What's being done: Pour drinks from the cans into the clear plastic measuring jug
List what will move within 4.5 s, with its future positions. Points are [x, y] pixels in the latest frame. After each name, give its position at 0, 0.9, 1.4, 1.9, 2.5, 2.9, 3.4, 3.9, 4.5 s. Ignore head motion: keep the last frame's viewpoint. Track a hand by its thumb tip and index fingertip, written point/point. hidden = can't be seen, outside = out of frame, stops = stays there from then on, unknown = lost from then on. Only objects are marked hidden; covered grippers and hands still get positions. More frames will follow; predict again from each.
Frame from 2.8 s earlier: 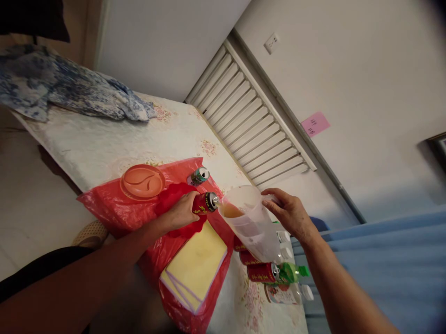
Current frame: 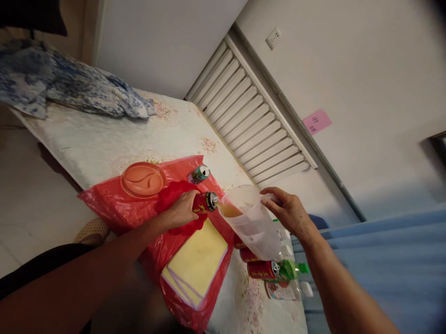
clear plastic measuring jug: [251, 222] [235, 195] [203, 194] [208, 192] stops
red can with black top band: [205, 202] [194, 180] [177, 172] [167, 184] [222, 271] [241, 297] [272, 305] [276, 290] [272, 284]
left hand: [199, 213]/[200, 201] [193, 193]/[188, 177] [184, 183]/[172, 165] [175, 197]/[159, 178] [221, 288]/[216, 252] [234, 318]/[237, 275] [213, 244]/[210, 231] [210, 243]/[207, 232] [208, 242]/[207, 232]
right hand: [261, 200]/[260, 198] [275, 189]/[274, 199] [238, 200]/[236, 208] [245, 230]/[245, 225] [225, 302]/[235, 260] [239, 318]/[246, 283] [271, 307]/[275, 296] [274, 287]/[279, 282] [266, 289]/[272, 290]

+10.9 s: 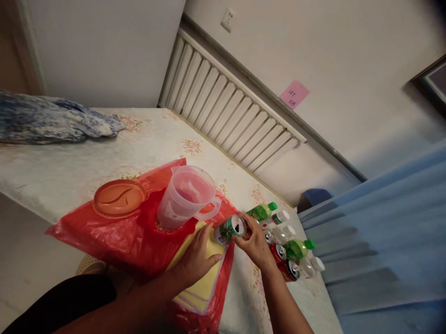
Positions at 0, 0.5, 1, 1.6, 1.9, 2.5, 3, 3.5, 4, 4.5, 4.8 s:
clear plastic measuring jug: [184, 198] [184, 198] [182, 197] [225, 173] [238, 197] [237, 223] [232, 225] [228, 223] [225, 221] stops
green drink can: [229, 229] [215, 248] [210, 255] [206, 242] [200, 226] [191, 212] stops
left hand: [215, 254]/[213, 225] [211, 263]/[215, 233] [205, 278]/[213, 245] [200, 262]/[211, 231] [194, 241]/[204, 215] [186, 225]/[194, 203] stops
right hand: [235, 236]/[237, 214] [224, 240]/[228, 218] [211, 200]/[209, 211] [260, 172]/[266, 189] [275, 181]/[285, 200] [265, 204]/[265, 205] [254, 206]/[255, 207] [246, 202]/[247, 203] [241, 201]/[243, 201] stops

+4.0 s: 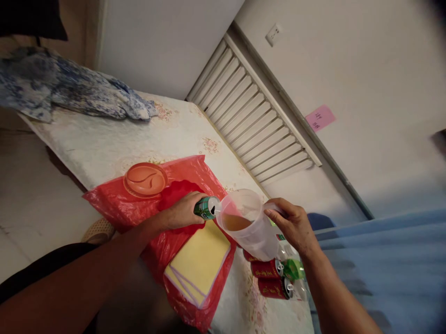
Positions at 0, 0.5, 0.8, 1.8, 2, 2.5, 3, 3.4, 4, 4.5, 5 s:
clear plastic measuring jug: [248, 225] [248, 223] [247, 223] [247, 222] [247, 223] [247, 222] [247, 222] [246, 222] [245, 221] [244, 218] [242, 201]
green drink can: [207, 208] [206, 208] [206, 209] [205, 209] [205, 209] [205, 209] [205, 209] [204, 210] [205, 210] [202, 207] [201, 201]
left hand: [203, 220]/[211, 203] [202, 220]/[212, 203] [202, 220]/[212, 203] [201, 220]/[211, 205] [202, 220]/[210, 205] [201, 220]/[209, 206] [201, 220]/[208, 206] [200, 221]/[207, 207] [200, 221]/[207, 208] [199, 218]/[204, 205] [196, 213]/[202, 196]
right hand: [265, 210]/[264, 210] [263, 208]/[262, 209] [262, 208]/[262, 209] [260, 208]/[259, 208] [260, 207]/[260, 208] [259, 208]/[259, 208] [257, 208]/[258, 208] [257, 208]/[257, 208] [257, 209]/[258, 208] [265, 204]/[266, 205] [277, 192]/[275, 196]

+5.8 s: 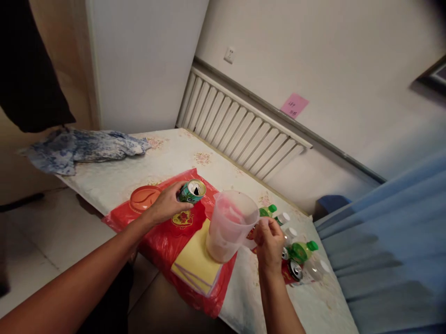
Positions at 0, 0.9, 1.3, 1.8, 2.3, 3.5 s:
clear plastic measuring jug: [229, 226] [240, 255] [245, 257] [251, 263] [254, 265] [253, 267]
green drink can: [190, 192] [245, 213] [253, 219] [269, 228] [280, 233] [280, 239]
left hand: [192, 204]/[192, 184] [233, 216]/[248, 203] [246, 213]/[257, 212] [269, 219]/[274, 220] [279, 223]/[286, 227] [279, 234]/[289, 240]
right hand: [262, 218]/[260, 223] [272, 248]/[264, 248] [278, 253]/[270, 252] [286, 258]/[276, 256] [290, 261]/[279, 260] [287, 262]/[278, 261]

